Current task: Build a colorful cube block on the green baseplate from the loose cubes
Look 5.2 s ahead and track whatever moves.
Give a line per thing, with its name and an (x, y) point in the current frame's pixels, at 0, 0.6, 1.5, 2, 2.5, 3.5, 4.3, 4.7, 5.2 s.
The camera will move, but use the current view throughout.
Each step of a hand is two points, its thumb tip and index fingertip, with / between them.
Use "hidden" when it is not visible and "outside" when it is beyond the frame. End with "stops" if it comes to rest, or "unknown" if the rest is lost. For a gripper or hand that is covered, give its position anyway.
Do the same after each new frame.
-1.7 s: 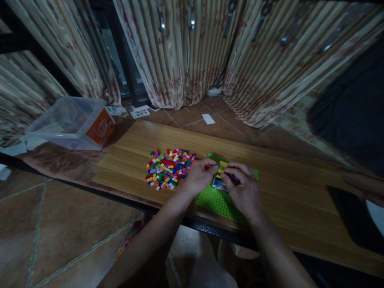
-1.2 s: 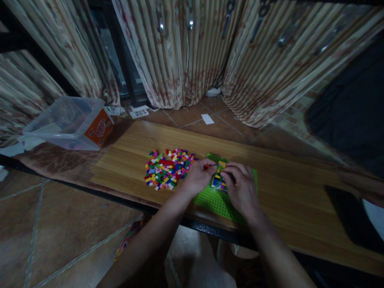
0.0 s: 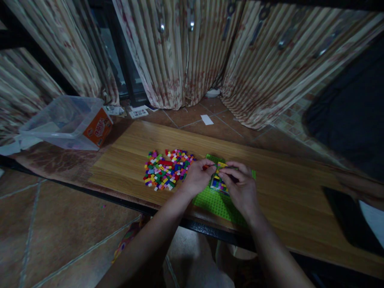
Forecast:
left hand: (215, 168)/(217, 169) (216, 168)/(217, 169) (216, 168)/(218, 171) (217, 169)/(218, 171) (215, 169)/(218, 170) (225, 168)/(220, 175) (216, 172)/(218, 174) (219, 168)/(217, 174) (222, 169)/(218, 170)

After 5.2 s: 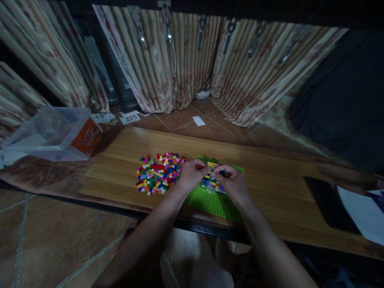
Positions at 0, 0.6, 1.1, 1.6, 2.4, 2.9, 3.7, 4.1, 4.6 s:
orange brick: hidden hidden hidden hidden (210, 167) (212, 170) (217, 175) stops
left hand: (211, 168)/(208, 170) (213, 169)/(208, 171) (211, 170)/(208, 171) (211, 169)/(208, 170) (214, 173)/(213, 156) (212, 176)/(213, 158) (212, 171)/(210, 164) stops
right hand: (212, 173)/(214, 173) (216, 172)/(216, 170) (214, 172)/(216, 170) (215, 172)/(215, 170) (215, 171)/(210, 164) (215, 173)/(214, 170) (219, 176)/(220, 175) (222, 173)/(222, 172) (219, 172)/(219, 173)

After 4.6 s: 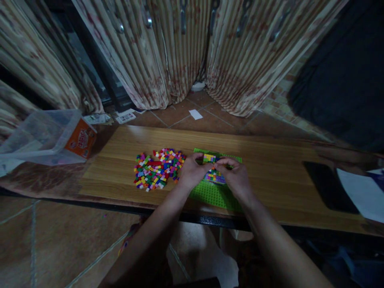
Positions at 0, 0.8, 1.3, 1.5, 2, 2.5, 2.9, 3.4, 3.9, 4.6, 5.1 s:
long red brick: hidden hidden hidden (168, 156) (218, 160) (220, 164) (217, 164) (217, 162) hidden hidden (218, 163)
left hand: (213, 165)/(207, 157) (149, 166)/(156, 162) (154, 159)/(155, 160) (170, 157)/(170, 158) (219, 167)/(218, 167) (200, 157)/(201, 156) (206, 165)/(206, 160) (209, 171)/(205, 154) (214, 160)/(209, 154) (215, 160)/(210, 155) (169, 153)/(169, 150)
right hand: (215, 164)/(216, 165) (221, 161)/(221, 162) (228, 157)/(228, 159) (230, 156)/(229, 156) (220, 163)/(217, 159) (222, 159)/(219, 157) (220, 158)/(217, 157) (215, 172)/(216, 159) (214, 170)/(215, 157) (214, 170)/(213, 158) (214, 182)/(217, 155)

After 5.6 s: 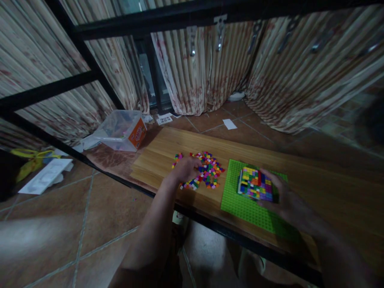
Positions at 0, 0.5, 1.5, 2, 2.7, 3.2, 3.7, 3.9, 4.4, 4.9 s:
blue brick: hidden hidden (253, 174) (234, 175) hidden hidden hidden hidden (232, 175) (249, 172)
left hand: (197, 173)/(201, 169) (198, 171)/(200, 169) (257, 178)/(256, 170) (239, 176)/(240, 170) (241, 188)/(250, 185) (240, 190)/(251, 184) (239, 190)/(251, 185) (240, 190)/(251, 186) (233, 174)/(236, 169) (228, 175)/(231, 171)
right hand: (258, 197)/(261, 170) (259, 198)/(262, 173) (257, 178)/(251, 176) (279, 175)/(272, 173) (253, 180)/(248, 180) (260, 178)/(257, 178) (255, 177)/(253, 178) (255, 177)/(252, 178) (258, 175)/(256, 172) (252, 176)/(248, 171)

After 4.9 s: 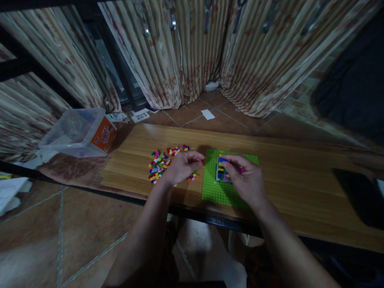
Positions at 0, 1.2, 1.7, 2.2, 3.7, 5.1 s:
blue brick: (222, 160) (240, 154) stops
small red brick: (203, 162) (219, 168) stops
left hand: (204, 166)/(206, 161) (217, 168)/(217, 168) (222, 168)/(222, 168) (224, 166)/(221, 159) (203, 162)/(205, 164) (219, 166)/(220, 169)
right hand: (224, 164)/(221, 159) (243, 158)/(241, 154) (244, 158)/(241, 154) (241, 159)/(238, 155) stops

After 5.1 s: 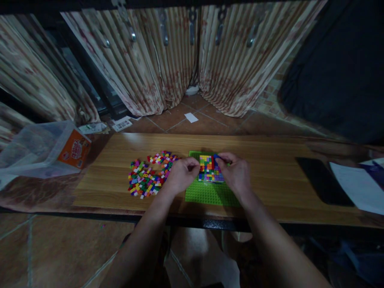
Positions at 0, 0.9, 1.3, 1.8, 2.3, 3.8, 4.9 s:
right hand: (218, 159)/(216, 157) (217, 161)/(215, 156) (216, 161)/(214, 156) (216, 162)/(214, 158) (217, 162)/(212, 156) (215, 158)/(213, 157) (201, 166)/(198, 164)

